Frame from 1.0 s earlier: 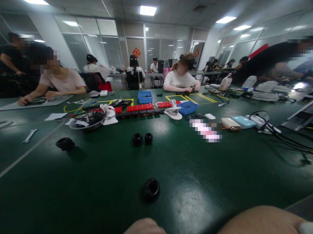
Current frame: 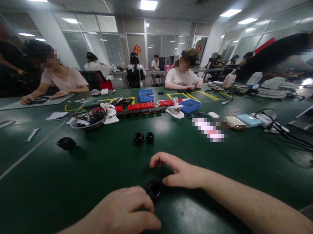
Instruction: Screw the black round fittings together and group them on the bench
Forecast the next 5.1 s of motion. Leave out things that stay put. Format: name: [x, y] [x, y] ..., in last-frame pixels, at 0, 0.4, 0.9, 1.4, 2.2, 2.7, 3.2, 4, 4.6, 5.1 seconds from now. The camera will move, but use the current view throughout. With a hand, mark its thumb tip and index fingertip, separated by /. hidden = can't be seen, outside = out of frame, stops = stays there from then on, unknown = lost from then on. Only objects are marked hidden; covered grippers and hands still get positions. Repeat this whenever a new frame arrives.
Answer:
right hand: [162, 191]/[151, 174] [159, 211]/[148, 186] [157, 211]/[154, 187] [158, 210]/[147, 185] [160, 209]/[151, 188] [160, 210]/[152, 186] [161, 207]/[153, 188] [159, 210]/[155, 188] [160, 209]/[151, 188] [160, 208]/[152, 189]

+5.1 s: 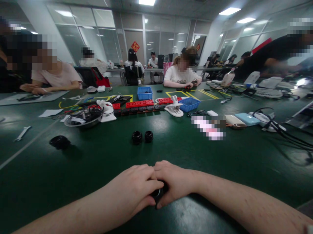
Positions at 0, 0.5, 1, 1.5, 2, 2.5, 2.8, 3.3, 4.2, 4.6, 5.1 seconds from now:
left hand: [146, 198]/[164, 191] [154, 209]/[162, 184] [147, 198]/[166, 201] [164, 198]/[154, 184] [147, 199]/[164, 198] [157, 210]/[154, 185] [165, 200]/[153, 187] [149, 200]/[163, 198] [166, 192]/[154, 190] [158, 207]/[168, 190] [149, 199]/[168, 212]
right hand: [159, 208]/[151, 189] [159, 208]/[144, 189] [160, 209]/[151, 189] [158, 209]/[152, 187] [158, 209]/[146, 187] [158, 209]/[150, 188] [158, 210]/[154, 188] [159, 210]/[152, 189] [157, 210]/[153, 188] [158, 211]/[147, 188] [158, 210]/[155, 190]

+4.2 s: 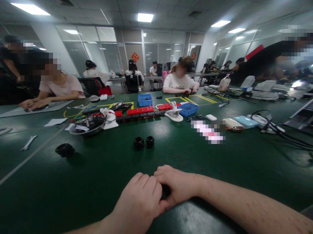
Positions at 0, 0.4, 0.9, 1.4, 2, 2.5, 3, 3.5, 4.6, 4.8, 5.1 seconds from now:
left hand: [168, 196]/[157, 195] [161, 211]/[170, 193] [152, 203]/[171, 215] [157, 204]/[166, 196] [162, 209]/[165, 193] [145, 204]/[170, 201] [154, 207]/[161, 194] [165, 207]/[159, 189] [159, 210]/[155, 189] [161, 211]/[154, 191] [164, 220]/[166, 189]
right hand: [161, 216]/[156, 194] [162, 217]/[150, 194] [162, 216]/[158, 195] [161, 215]/[154, 194] [163, 215]/[154, 195] [163, 213]/[155, 194] [162, 216]/[150, 193] [163, 213]/[156, 193] [162, 213]/[154, 193] [163, 213]/[156, 193] [161, 215]/[148, 193]

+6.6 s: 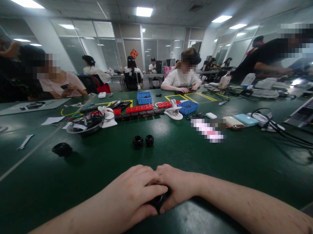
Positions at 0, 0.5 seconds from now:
left hand: [150, 211]/[170, 194] [150, 201]/[169, 203]

